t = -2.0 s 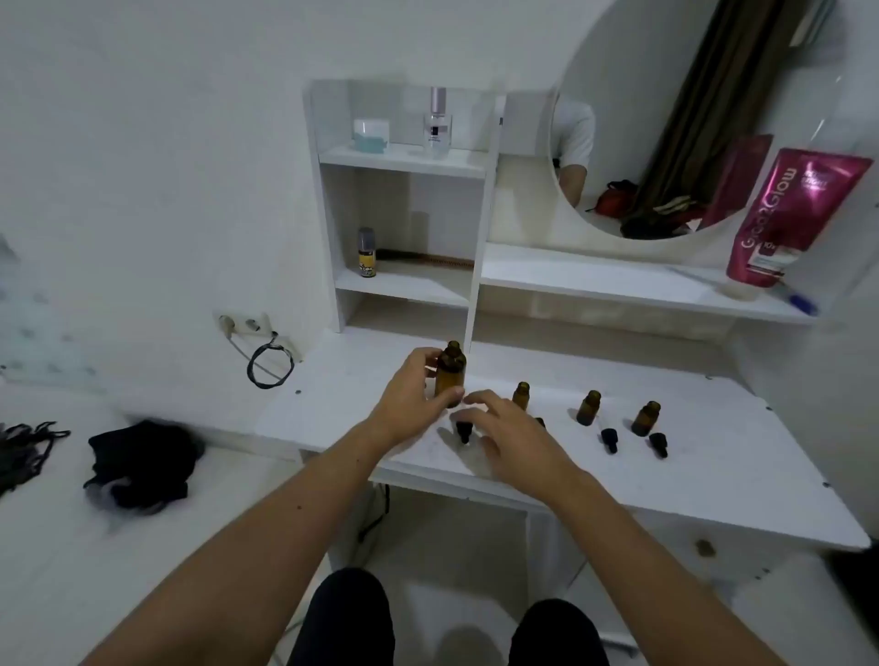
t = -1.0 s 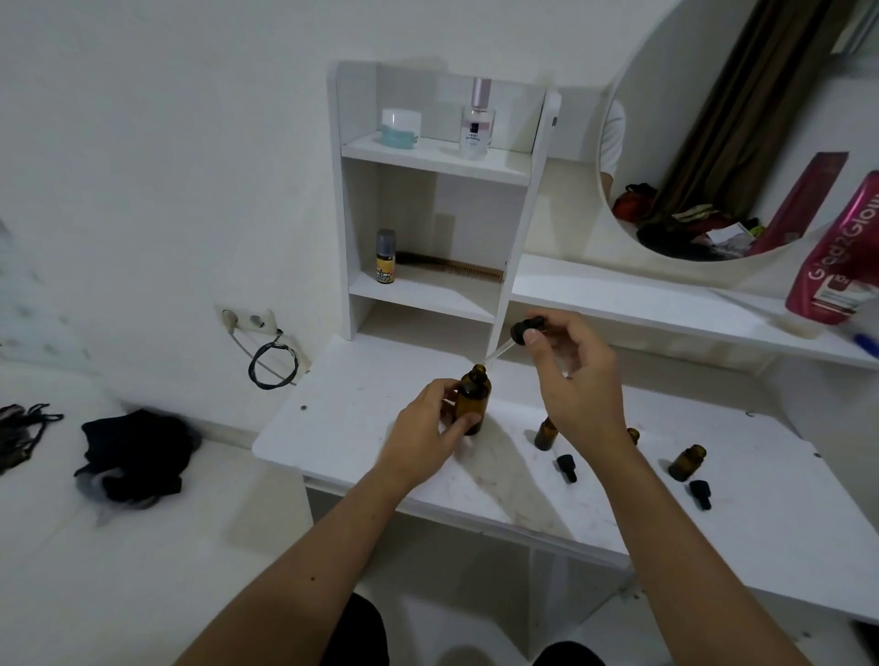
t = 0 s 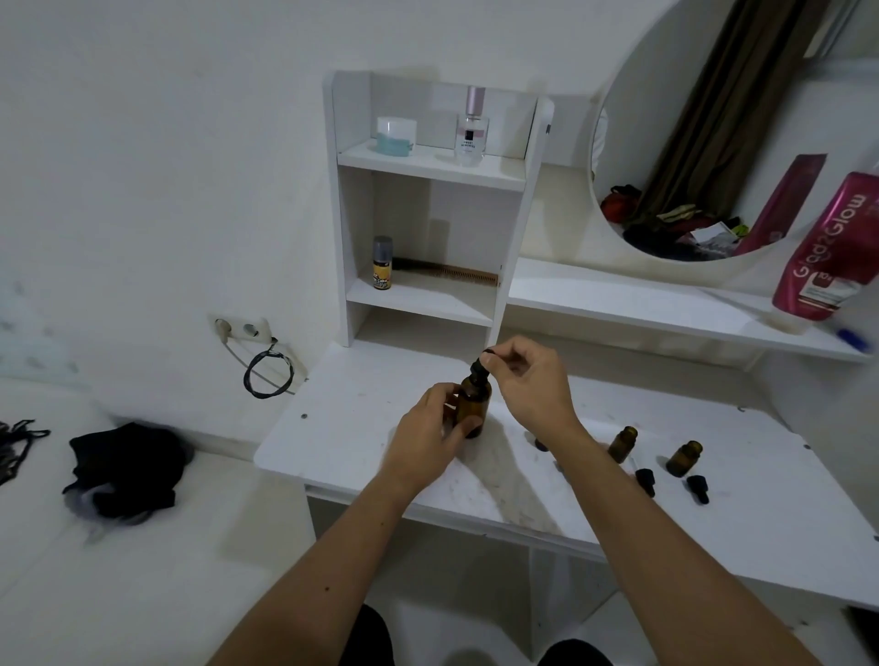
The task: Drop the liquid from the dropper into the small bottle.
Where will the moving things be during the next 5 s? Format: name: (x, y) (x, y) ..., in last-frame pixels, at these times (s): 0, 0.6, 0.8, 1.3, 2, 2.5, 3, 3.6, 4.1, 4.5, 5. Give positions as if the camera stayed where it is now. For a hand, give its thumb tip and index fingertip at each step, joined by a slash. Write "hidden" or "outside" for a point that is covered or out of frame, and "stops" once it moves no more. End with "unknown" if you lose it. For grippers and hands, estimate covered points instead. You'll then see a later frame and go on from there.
large glass dropper with black cap: (481, 368) (576, 322) (599, 362) (583, 379) (568, 397) (564, 337) (512, 328) (484, 362) (484, 361) (557, 307) (614, 377)
left hand: (475, 416)/(460, 389) (496, 440)/(470, 420) (543, 453)/(528, 429) (553, 434)/(545, 416) (551, 434)/(541, 410) (485, 437)/(470, 427) (477, 423)/(458, 390) (471, 420)/(459, 393) (473, 419)/(461, 394) (469, 417)/(439, 396) (561, 444)/(542, 403)
right hand: (487, 358)/(486, 360) (592, 312)/(588, 305) (612, 352)/(610, 346) (592, 372)/(590, 367) (577, 391)/(573, 384) (580, 329)/(576, 321) (525, 322)/(522, 311) (490, 351)/(489, 352) (491, 352)/(488, 351) (573, 299)/(568, 290) (631, 370)/(625, 360)

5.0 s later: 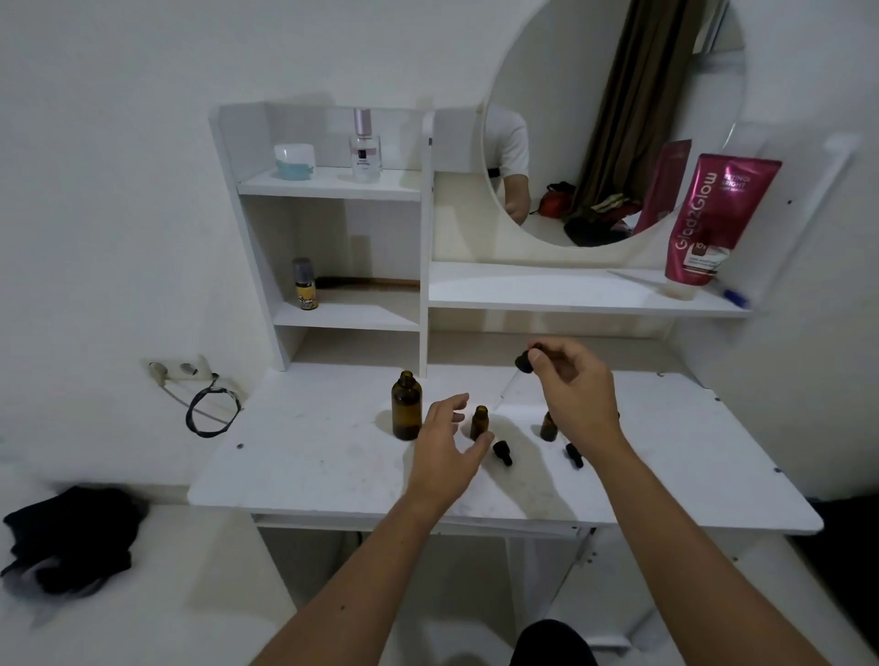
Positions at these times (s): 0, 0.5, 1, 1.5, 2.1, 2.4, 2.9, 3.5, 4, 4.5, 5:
large glass dropper with black cap: (525, 361) (502, 372) (485, 386) (485, 381) (444, 317) (423, 328) (407, 370) (412, 340) (478, 328) (500, 361) (489, 381)
left hand: (492, 432)/(471, 396) (482, 425)/(479, 411) (480, 425)/(481, 412) (482, 428)/(477, 412) (402, 430)/(384, 419) (417, 424)/(394, 395) (411, 423)/(394, 400) (416, 425)/(389, 398) (445, 445)/(421, 438) (487, 428)/(470, 402) (484, 426)/(478, 412)
right hand: (537, 352)/(532, 344) (514, 365)/(508, 358) (491, 378)/(485, 371) (495, 372)/(488, 365) (454, 309)/(448, 300) (429, 320)/(424, 310) (410, 359)/(407, 362) (416, 331)/(411, 324) (489, 320)/(484, 308) (510, 355)/(505, 346) (497, 372)/(491, 367)

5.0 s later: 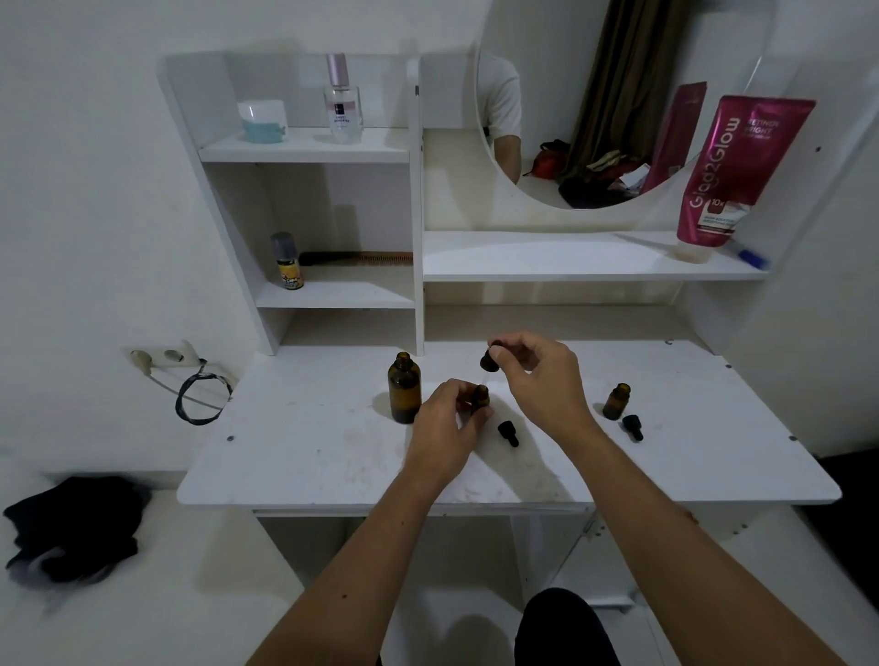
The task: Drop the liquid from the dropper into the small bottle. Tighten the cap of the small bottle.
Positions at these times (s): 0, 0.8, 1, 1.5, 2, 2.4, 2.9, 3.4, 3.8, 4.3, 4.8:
large glass dropper with black cap: (490, 360) (485, 367) (492, 338) (423, 298) (401, 321) (400, 353) stops
small black dropper cap: (508, 433) (508, 433) (508, 433) (508, 433) (508, 433) (508, 433) (508, 433) (500, 427) (519, 417) (513, 385) (481, 389)
left hand: (487, 406)/(479, 392) (489, 409)/(477, 389) (478, 417)/(462, 397) (411, 409)/(383, 397) (408, 402)/(388, 383) (405, 404)/(387, 383) (415, 415)/(394, 405) (480, 424)/(461, 397) (484, 404)/(477, 386) (481, 407)/(476, 391) (482, 407)/(481, 393)
right hand: (499, 350)/(493, 346) (492, 359)/(487, 351) (498, 332)/(494, 322) (428, 287)/(427, 278) (403, 312)/(402, 304) (406, 341)/(407, 330) (521, 404)/(521, 399) (505, 439)/(510, 438) (529, 433)/(533, 428) (530, 392)/(519, 380) (493, 373)/(480, 370)

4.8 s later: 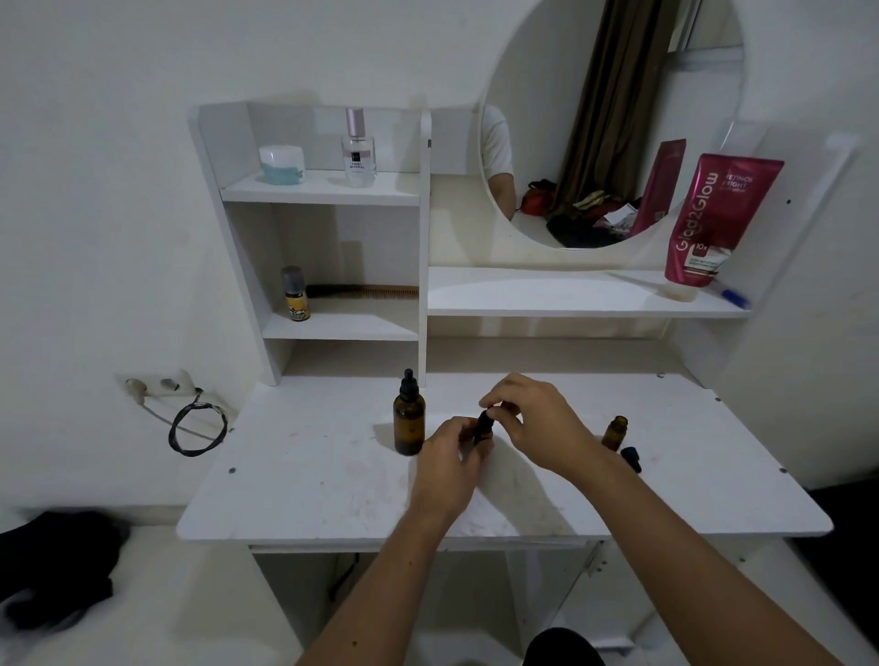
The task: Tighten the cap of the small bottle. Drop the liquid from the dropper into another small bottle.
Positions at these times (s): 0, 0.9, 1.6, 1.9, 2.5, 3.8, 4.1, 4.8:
large glass dropper with black cap: (409, 384) (409, 384) (409, 384) (409, 384) (409, 384) (407, 386) (430, 324) (618, 367)
left hand: (485, 438)/(483, 425) (483, 439)/(482, 423) (481, 438)/(482, 425) (484, 440)/(481, 428) (473, 454)/(461, 427) (416, 436)/(399, 415) (414, 441)/(399, 417) (520, 462)/(515, 438)
right hand: (496, 405)/(483, 402) (487, 409)/(480, 399) (488, 417)/(477, 408) (488, 418)/(484, 418) (471, 410)/(470, 392) (409, 371)/(408, 371) (442, 312)/(437, 308) (635, 357)/(627, 353)

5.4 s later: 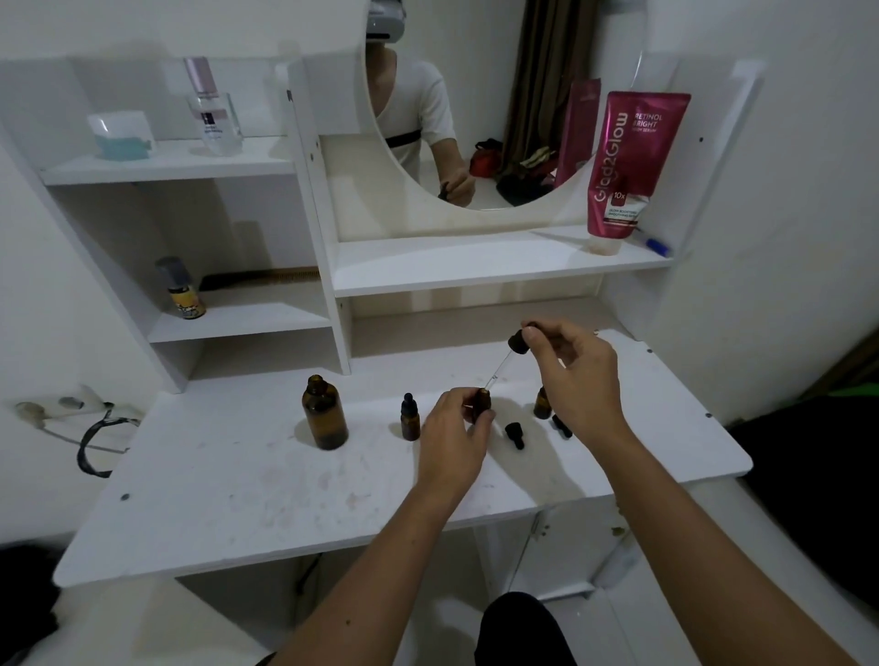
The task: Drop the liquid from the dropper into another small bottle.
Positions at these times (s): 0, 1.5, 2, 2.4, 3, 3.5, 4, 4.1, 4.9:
large glass dropper with black cap: (521, 341) (479, 334) (349, 319) (326, 324) (320, 370) (350, 294) (492, 338) (497, 339) (505, 350)
left hand: (488, 408)/(482, 391) (478, 442)/(462, 418) (347, 432)/(302, 415) (342, 422)/(312, 403) (340, 421)/(312, 404) (344, 426)/(294, 402) (414, 456)/(378, 433) (453, 461)/(428, 433) (488, 409)/(482, 396)
right hand: (533, 332)/(528, 325) (491, 325)/(485, 316) (360, 309)/(351, 300) (333, 312)/(327, 305) (323, 355)/(323, 361) (360, 283)/(357, 272) (504, 331)/(499, 324) (510, 332)/(506, 324) (514, 344)/(510, 337)

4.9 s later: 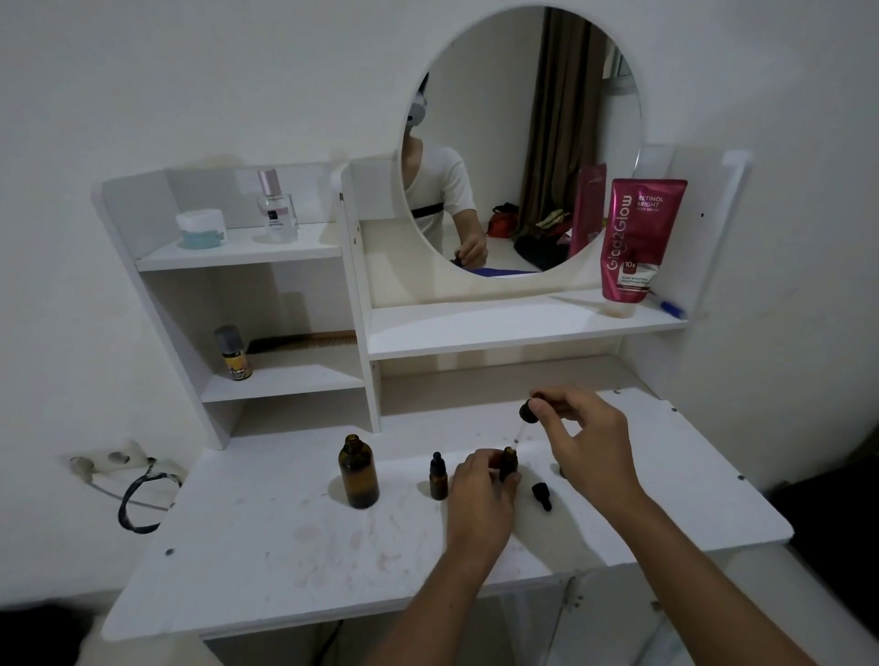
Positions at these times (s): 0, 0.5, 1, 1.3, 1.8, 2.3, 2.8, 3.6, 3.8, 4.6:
large glass dropper with black cap: (529, 411) (509, 432) (511, 432) (517, 408) (429, 400) (368, 391) (355, 390) (355, 439) (353, 440) (474, 369)
left hand: (514, 469)/(508, 456) (508, 469)/(509, 458) (507, 468)/(503, 454) (507, 477)/(492, 454) (414, 510)/(404, 513) (370, 486)/(343, 460) (366, 486)/(343, 463) (367, 485)/(347, 462) (365, 486)/(346, 462) (366, 490)/(318, 469)
right hand: (538, 405)/(534, 399) (513, 422)/(509, 425) (517, 422)/(509, 422) (525, 402)/(520, 394) (440, 394)/(438, 380) (380, 383)/(373, 373) (367, 380)/(361, 370) (359, 426)/(359, 432) (355, 424)/(354, 428) (487, 358)/(481, 349)

